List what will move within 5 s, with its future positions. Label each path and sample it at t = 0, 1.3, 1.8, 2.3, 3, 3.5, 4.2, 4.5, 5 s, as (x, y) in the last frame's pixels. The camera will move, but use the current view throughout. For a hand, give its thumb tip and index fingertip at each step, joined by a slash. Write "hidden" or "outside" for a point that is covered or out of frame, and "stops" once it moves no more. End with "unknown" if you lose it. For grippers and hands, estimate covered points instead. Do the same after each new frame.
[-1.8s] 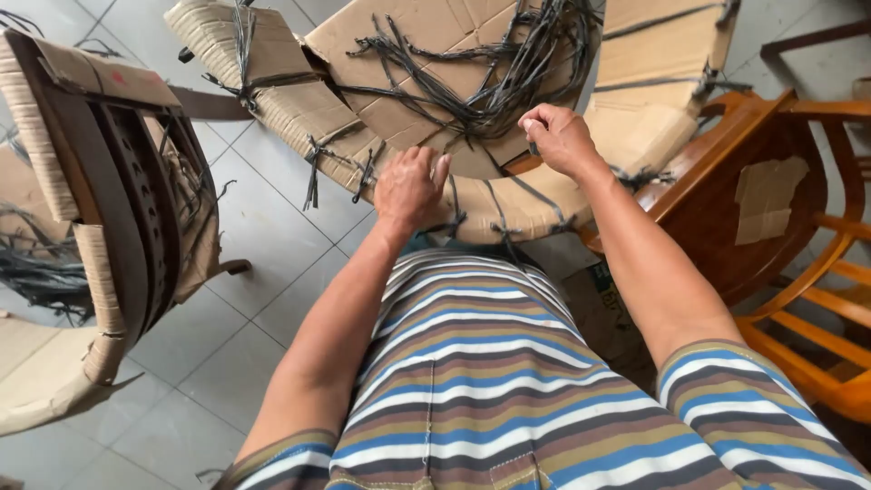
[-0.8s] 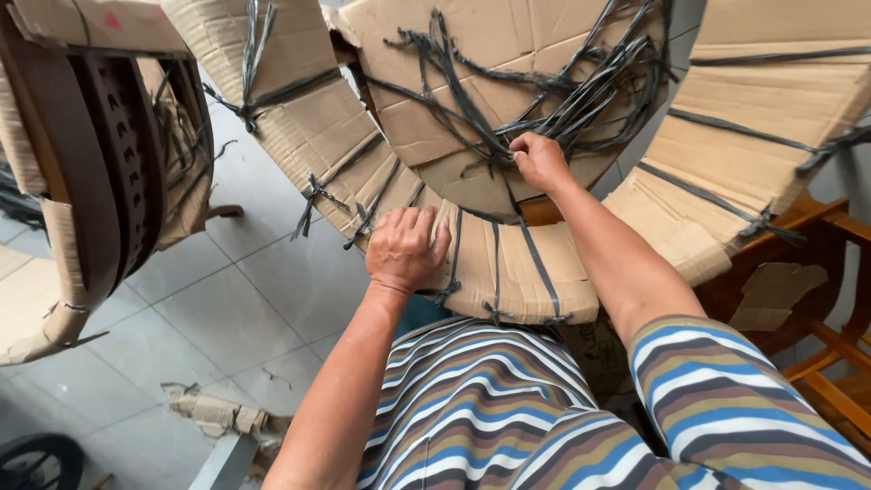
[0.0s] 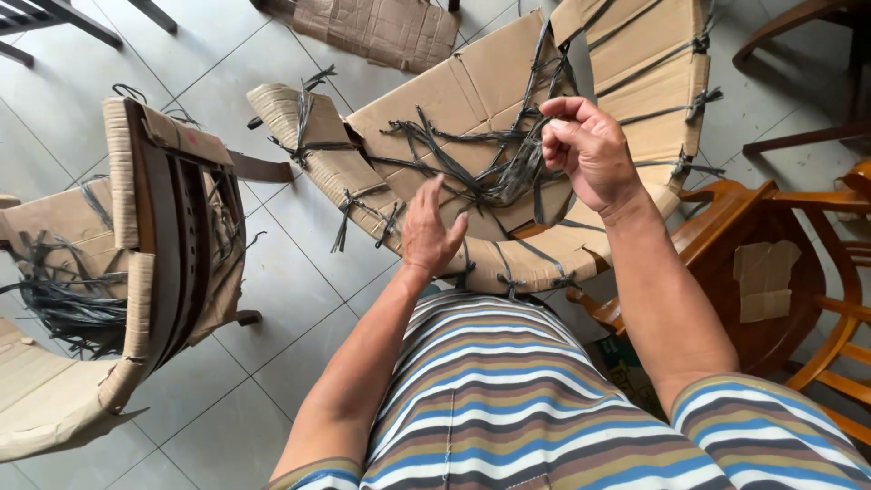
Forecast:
black plastic raffia string: (528, 157) (436, 211) (417, 231) (431, 227) (462, 227) (429, 239) (449, 126) (388, 173) (390, 187)
left hand: (461, 218)/(442, 175) (397, 216)/(422, 193) (297, 213)/(325, 220) (239, 239)/(255, 236) (391, 222)/(393, 235) (360, 238)/(369, 240) (321, 209)/(325, 212) (369, 197)/(347, 195) (389, 214)/(381, 218)
right hand: (554, 121)/(545, 106) (444, 240)/(462, 262) (506, 228)/(506, 258) (593, 198)/(593, 219) (538, 196)/(541, 154) (488, 230)/(478, 241) (475, 135)/(473, 136) (401, 168)/(401, 171) (379, 175)/(380, 182)

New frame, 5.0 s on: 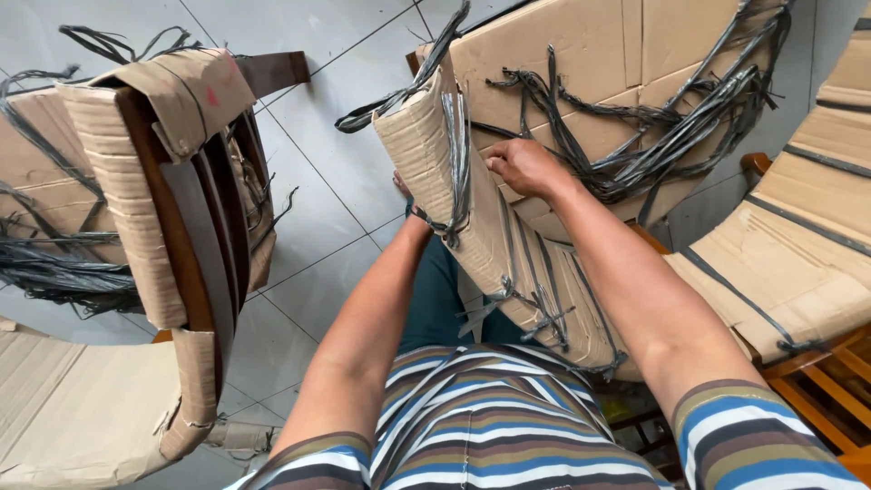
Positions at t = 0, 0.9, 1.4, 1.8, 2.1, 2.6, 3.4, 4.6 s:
black plastic raffia string: (480, 158) (530, 235) (540, 258) (533, 217) (533, 207) (521, 206) (430, 239) (516, 289)
left hand: (466, 182)/(450, 180) (416, 318)/(412, 328) (439, 288)/(443, 279) (416, 223)/(420, 213) (431, 203)/(424, 180) (462, 169)/(456, 148) (402, 239)/(393, 249) (512, 287)/(511, 277)
right hand: (485, 159)/(479, 163) (582, 243)/(572, 252) (587, 266)/(577, 279) (600, 260)/(587, 270) (589, 275)/(571, 278) (563, 270)/(545, 276) (599, 240)/(584, 250) (531, 303)/(532, 299)

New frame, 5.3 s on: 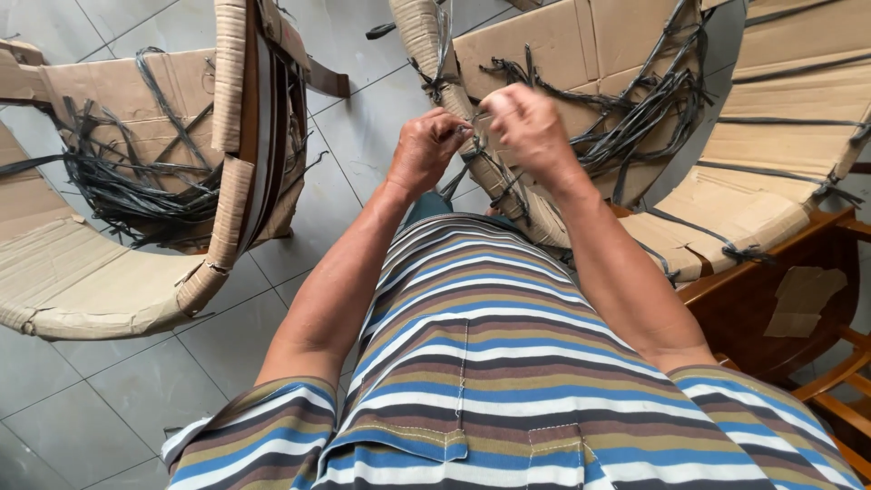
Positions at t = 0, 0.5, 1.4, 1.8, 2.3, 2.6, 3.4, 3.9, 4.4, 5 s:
black plastic raffia string: (474, 132) (471, 126) (448, 116) (448, 127) (451, 126) (456, 122) (459, 125) (472, 110) (463, 102) (454, 105)
left hand: (472, 131)/(472, 130) (467, 127)/(469, 119) (441, 95)/(448, 107) (442, 112)/(442, 105) (455, 148)/(441, 130) (440, 130)/(432, 138) (425, 139)/(420, 147) (466, 114)/(467, 109) (465, 118)/(465, 111) (450, 106)/(447, 92)
right hand: (495, 100)/(484, 107) (476, 108)/(474, 117) (458, 125)/(446, 109) (463, 130)/(457, 133) (459, 125)/(456, 131) (483, 113)/(484, 118) (496, 97)/(491, 120) (488, 91)/(487, 114) (465, 100)/(458, 105) (459, 108)/(458, 102)

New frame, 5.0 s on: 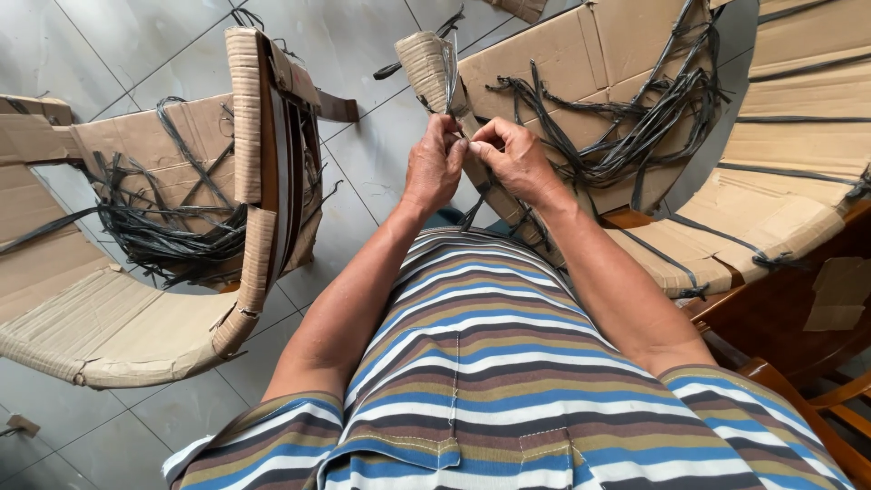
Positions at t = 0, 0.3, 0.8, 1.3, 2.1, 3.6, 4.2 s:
black plastic raffia string: (465, 142) (469, 142) (466, 147) (463, 148) (465, 154) (474, 161) (478, 152)
left hand: (462, 143)/(458, 130) (466, 154)/(457, 122) (462, 156)/(456, 125) (458, 151)/(459, 141) (460, 159)/(452, 166) (462, 157)/(462, 150) (455, 199)/(439, 169)
right hand: (471, 145)/(469, 139) (468, 143)/(470, 137) (468, 148)/(460, 140) (467, 148)/(464, 150) (472, 153)/(472, 147) (491, 158)/(491, 157) (625, 204)/(620, 194)

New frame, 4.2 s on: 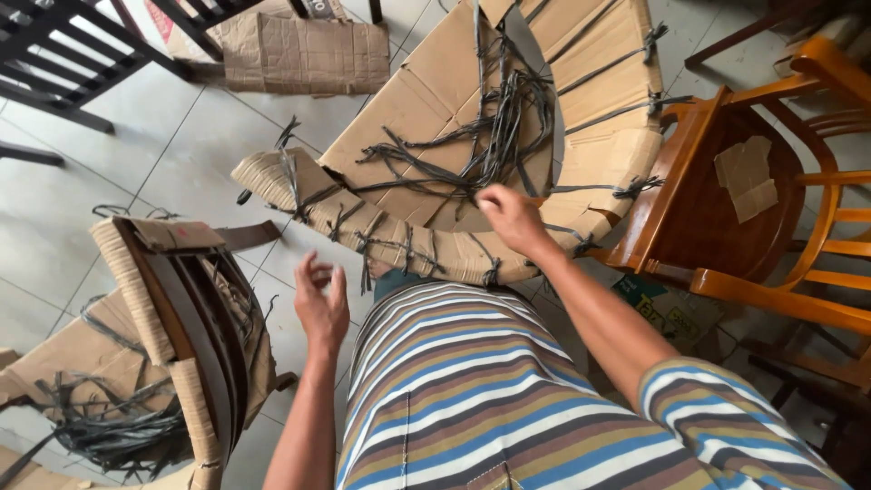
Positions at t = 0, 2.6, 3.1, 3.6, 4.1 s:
black plastic raffia string: hidden hidden (512, 158) (521, 118) (544, 191)
right hand: (483, 206)/(478, 199) (521, 138)/(526, 137) (517, 153)/(518, 154) (523, 92)/(503, 94) (588, 223)/(566, 234)

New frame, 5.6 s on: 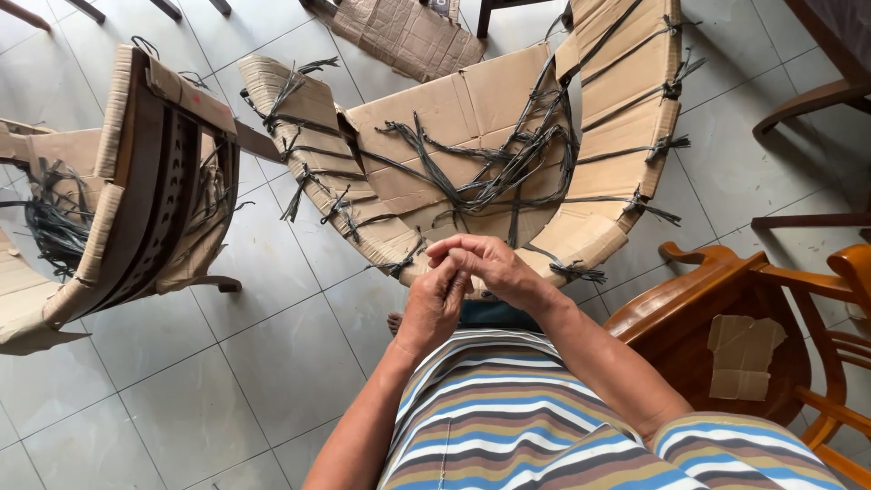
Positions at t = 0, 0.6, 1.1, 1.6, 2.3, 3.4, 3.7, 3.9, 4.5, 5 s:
black plastic raffia string: (453, 245) (444, 258) (435, 262) (427, 262) (414, 276) (420, 303) (454, 284) (506, 270) (632, 236) (604, 247)
left hand: (468, 265)/(472, 280) (449, 262)/(453, 250) (429, 253)/(436, 243) (388, 242)/(388, 257) (377, 258)/(385, 251) (275, 275)/(294, 299) (250, 277)/(277, 294) (275, 277)/(302, 289) (542, 247)/(540, 260) (559, 243)/(557, 250)
right hand: (449, 249)/(431, 250) (448, 265)/(444, 249) (440, 267)/(437, 278) (452, 265)/(456, 269) (438, 279)/(439, 298) (546, 307)/(551, 326) (643, 283)/(649, 296) (711, 256)/(715, 270) (715, 197)/(712, 158) (653, 239)/(644, 244)

